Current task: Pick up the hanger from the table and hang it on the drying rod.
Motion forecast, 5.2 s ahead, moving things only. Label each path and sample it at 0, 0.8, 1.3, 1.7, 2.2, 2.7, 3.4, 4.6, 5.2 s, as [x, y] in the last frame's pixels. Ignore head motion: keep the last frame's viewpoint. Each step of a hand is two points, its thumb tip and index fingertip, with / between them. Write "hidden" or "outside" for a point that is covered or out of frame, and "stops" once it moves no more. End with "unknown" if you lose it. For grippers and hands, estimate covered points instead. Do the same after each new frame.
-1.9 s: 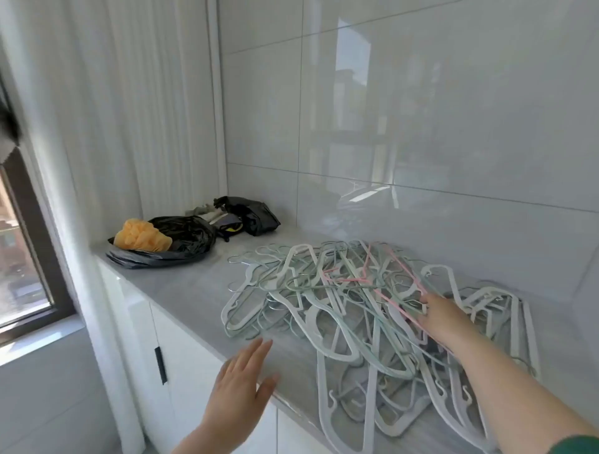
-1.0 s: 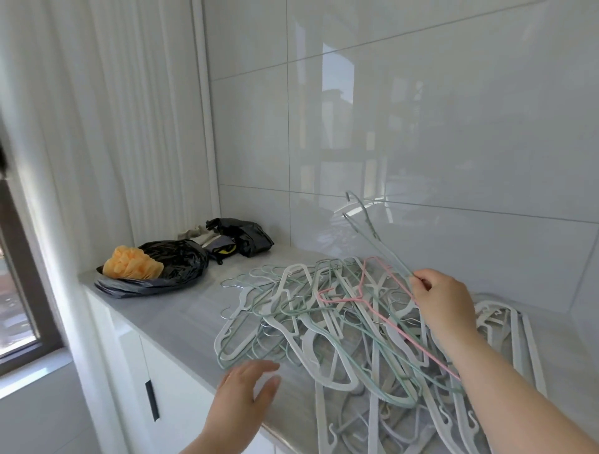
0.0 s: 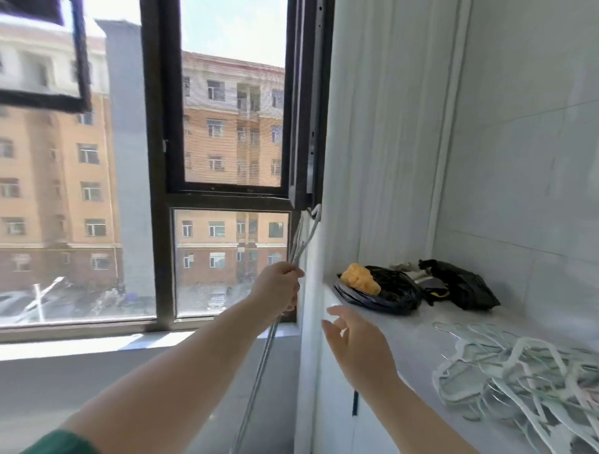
pale green wire hanger: [281, 304] outside hidden hidden hidden hidden outside outside outside
right hand: [315, 314]/[319, 298] outside outside outside unknown

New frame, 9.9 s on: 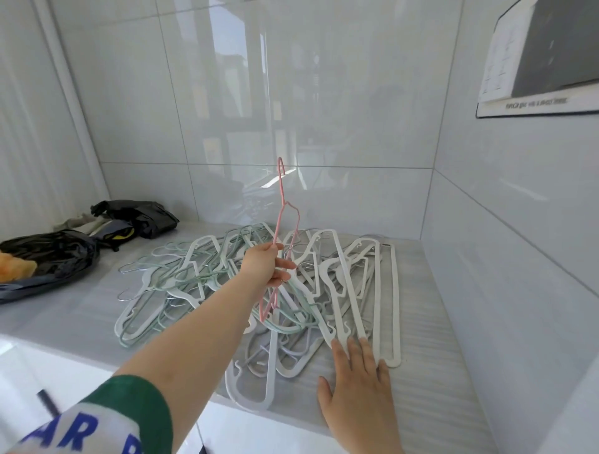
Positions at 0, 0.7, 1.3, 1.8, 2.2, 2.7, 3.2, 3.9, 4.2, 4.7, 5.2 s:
pink wire hanger: [283, 253] [269, 262] [269, 266] [271, 271] [266, 266] [260, 269] [268, 249] [104, 300] outside hidden hidden
left hand: [272, 246]/[282, 245] [250, 278]/[247, 266] [263, 291]/[262, 277] [265, 301]/[266, 279] [253, 297]/[257, 277] [248, 307]/[252, 288] [244, 301]/[250, 275] outside/[16, 400] unknown
right hand: [320, 374]/[335, 340] [320, 374]/[333, 339] [319, 379]/[328, 360] [320, 384]/[328, 372] [320, 385]/[327, 372] [319, 385]/[326, 362] [322, 388]/[331, 380] [313, 402]/[318, 371] [124, 415]/[126, 329] unknown

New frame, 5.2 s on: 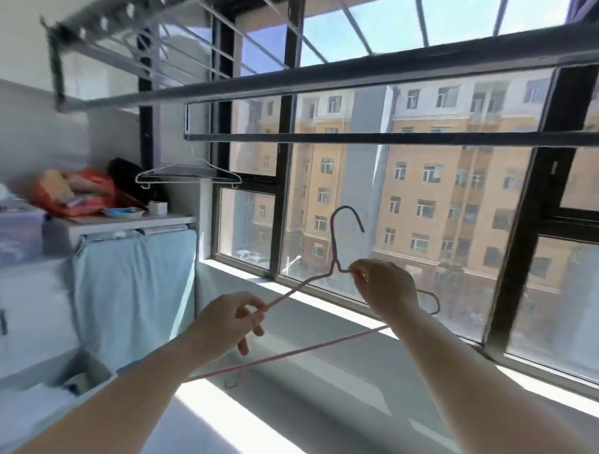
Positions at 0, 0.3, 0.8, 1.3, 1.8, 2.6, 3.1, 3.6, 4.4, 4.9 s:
pink wire hanger: [323, 307] [227, 251] [188, 213] [175, 171] [187, 159] [191, 159] [194, 166] [194, 165] [176, 162] [174, 162]
left hand: [268, 311]/[271, 311] [183, 254]/[188, 253] [160, 210]/[165, 210] [161, 170]/[166, 172] [175, 156]/[180, 157] [183, 154]/[188, 156] [185, 162]/[190, 164] [183, 163]/[188, 166] [178, 163]/[178, 160] [231, 193]/[238, 195]
right hand: [353, 262]/[346, 260] [256, 224]/[252, 227] [212, 199]/[208, 196] [216, 164]/[215, 149] [239, 147]/[236, 129] [239, 147]/[236, 130] [241, 147]/[238, 130] [242, 147]/[239, 130] [236, 161]/[237, 144] [268, 186]/[275, 182]

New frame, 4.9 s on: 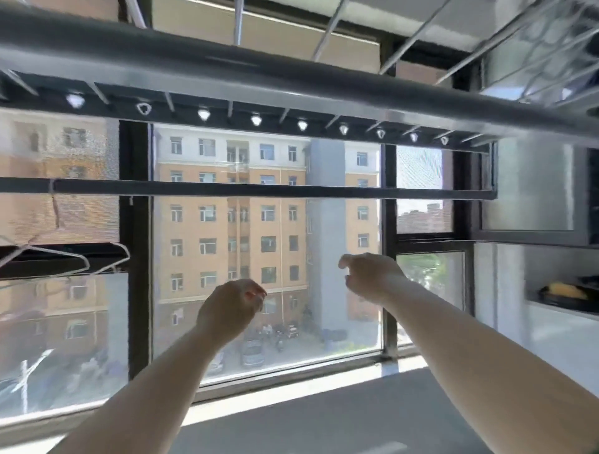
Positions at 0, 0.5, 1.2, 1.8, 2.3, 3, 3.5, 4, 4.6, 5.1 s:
left hand: [260, 292]/[266, 291] outside outside outside outside outside outside outside outside outside
right hand: [354, 265]/[338, 256] outside outside outside outside outside outside outside outside outside

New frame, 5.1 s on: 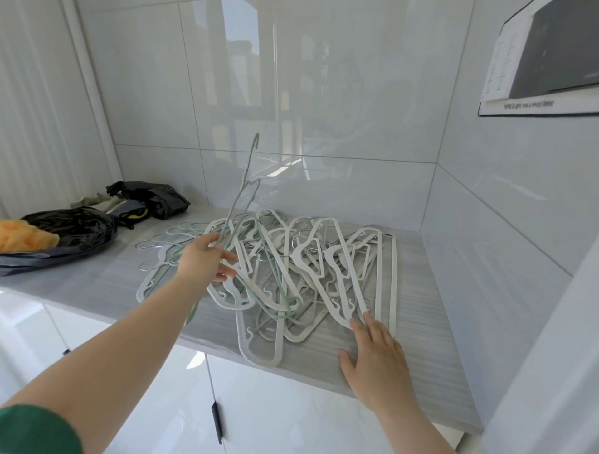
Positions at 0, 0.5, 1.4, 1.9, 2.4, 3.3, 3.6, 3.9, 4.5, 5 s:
green wire hanger: [234, 239] [188, 292] hidden hidden hidden hidden hidden hidden hidden hidden
left hand: [216, 251]/[221, 235] [114, 334]/[132, 333] unknown
right hand: [341, 337]/[350, 302] [346, 358]/[347, 337] unknown

